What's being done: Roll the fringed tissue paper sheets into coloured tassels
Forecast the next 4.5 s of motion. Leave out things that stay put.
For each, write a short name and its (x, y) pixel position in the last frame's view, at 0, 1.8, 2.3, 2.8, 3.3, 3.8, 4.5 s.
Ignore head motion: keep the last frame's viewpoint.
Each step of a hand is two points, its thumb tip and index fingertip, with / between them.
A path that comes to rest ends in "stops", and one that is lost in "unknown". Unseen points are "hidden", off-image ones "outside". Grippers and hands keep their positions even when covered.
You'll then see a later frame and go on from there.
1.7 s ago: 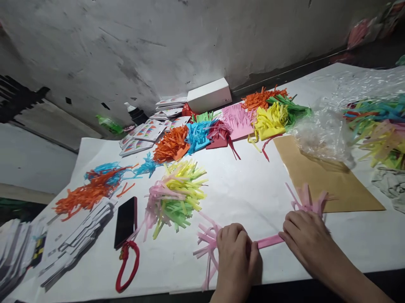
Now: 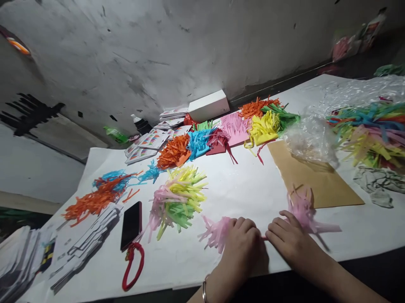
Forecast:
pink fringed tissue sheet: (263, 237) hidden hidden (283, 228) (296, 236) stops
left hand: (256, 235)/(260, 243) (310, 151)/(314, 152) (316, 145)/(306, 152) (285, 209)/(283, 217) (265, 228)/(267, 237) (266, 235)/(268, 243) (276, 246)/(275, 247)

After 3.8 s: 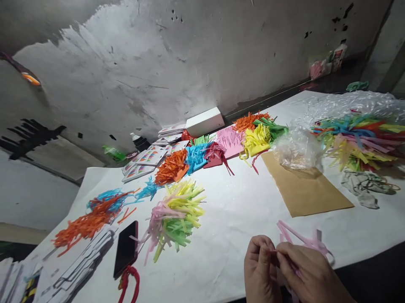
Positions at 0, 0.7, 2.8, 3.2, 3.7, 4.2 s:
pink fringed tissue sheet: (299, 250) (297, 249) (161, 231) stops
stack of red fringed tissue: (215, 155) (215, 155) hidden (217, 177) (239, 215) (243, 223)
left hand: (263, 244)/(267, 253) (273, 254)/(273, 256) (202, 194)/(204, 190) (221, 182)/(226, 183) (235, 215)/(239, 209) (243, 221)/(244, 217)

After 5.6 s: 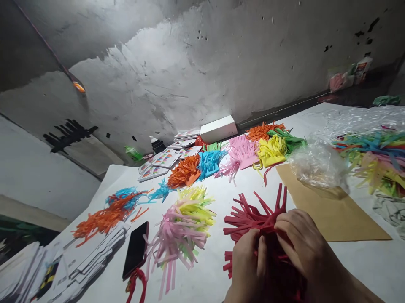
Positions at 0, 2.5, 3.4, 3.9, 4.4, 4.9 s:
stack of red fringed tissue: (266, 240) (228, 161) stops
red fringed tissue sheet: hidden (297, 215) (357, 244) (276, 267) (286, 263) (290, 255)
left hand: (263, 237)/(270, 242) (287, 220)/(302, 213) outside (223, 259)/(220, 243) (285, 297)/(289, 275) (278, 289)/(287, 279)
right hand: (279, 230)/(273, 229) (320, 236)/(305, 220) (389, 218)/(370, 198) (306, 265)/(284, 256) (333, 267)/(307, 240) (344, 295)/(320, 267)

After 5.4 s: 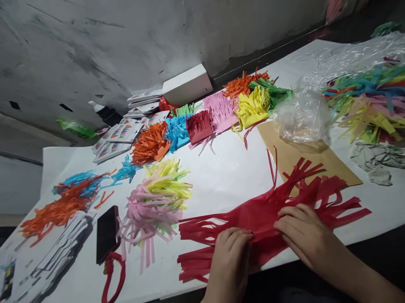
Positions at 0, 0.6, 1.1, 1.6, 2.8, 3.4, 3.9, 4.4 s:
red fringed tissue sheet: (263, 223) (252, 216) (255, 211) (254, 218) (256, 221) (250, 218) (250, 222) (257, 218)
left hand: (242, 245)/(254, 238) (232, 217)/(234, 226) (244, 226)/(248, 218) (240, 229)/(244, 236) (247, 234)/(249, 236) (239, 228)/(241, 229) (244, 229)/(249, 235) (243, 229)/(246, 234)
right hand: (284, 228)/(273, 229) (272, 210)/(261, 207) (272, 217)/(261, 217) (270, 219)/(268, 223) (278, 220)/(271, 224) (266, 224)/(257, 229) (264, 228)/(257, 236) (273, 221)/(271, 226)

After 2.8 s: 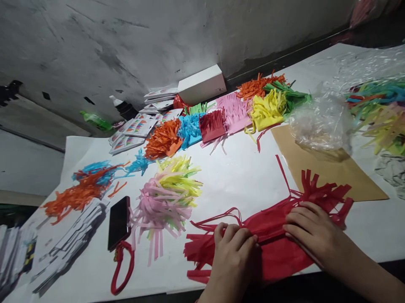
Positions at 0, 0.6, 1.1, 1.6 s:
left hand: (258, 238)/(260, 240) (248, 231)/(251, 232) (255, 232)/(260, 239) (253, 232)/(257, 238)
right hand: (293, 227)/(284, 231) (280, 230)/(269, 234) (278, 234)/(268, 241) (287, 227)/(284, 233)

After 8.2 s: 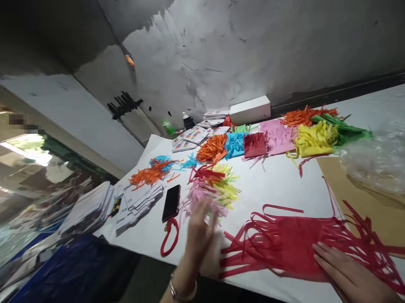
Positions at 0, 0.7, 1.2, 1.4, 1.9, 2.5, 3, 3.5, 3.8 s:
red fringed tissue sheet: hidden (303, 244) (303, 239) (309, 245) (308, 254) (303, 251) (311, 260) (309, 258) (302, 257)
left hand: (218, 211)/(216, 200) (281, 235)/(283, 244) (280, 231)/(281, 235) (297, 247)/(298, 235) (284, 247)/(289, 259) (291, 247)/(289, 242) (292, 257)/(299, 262) (281, 252)/(284, 258) (287, 251)/(294, 258)

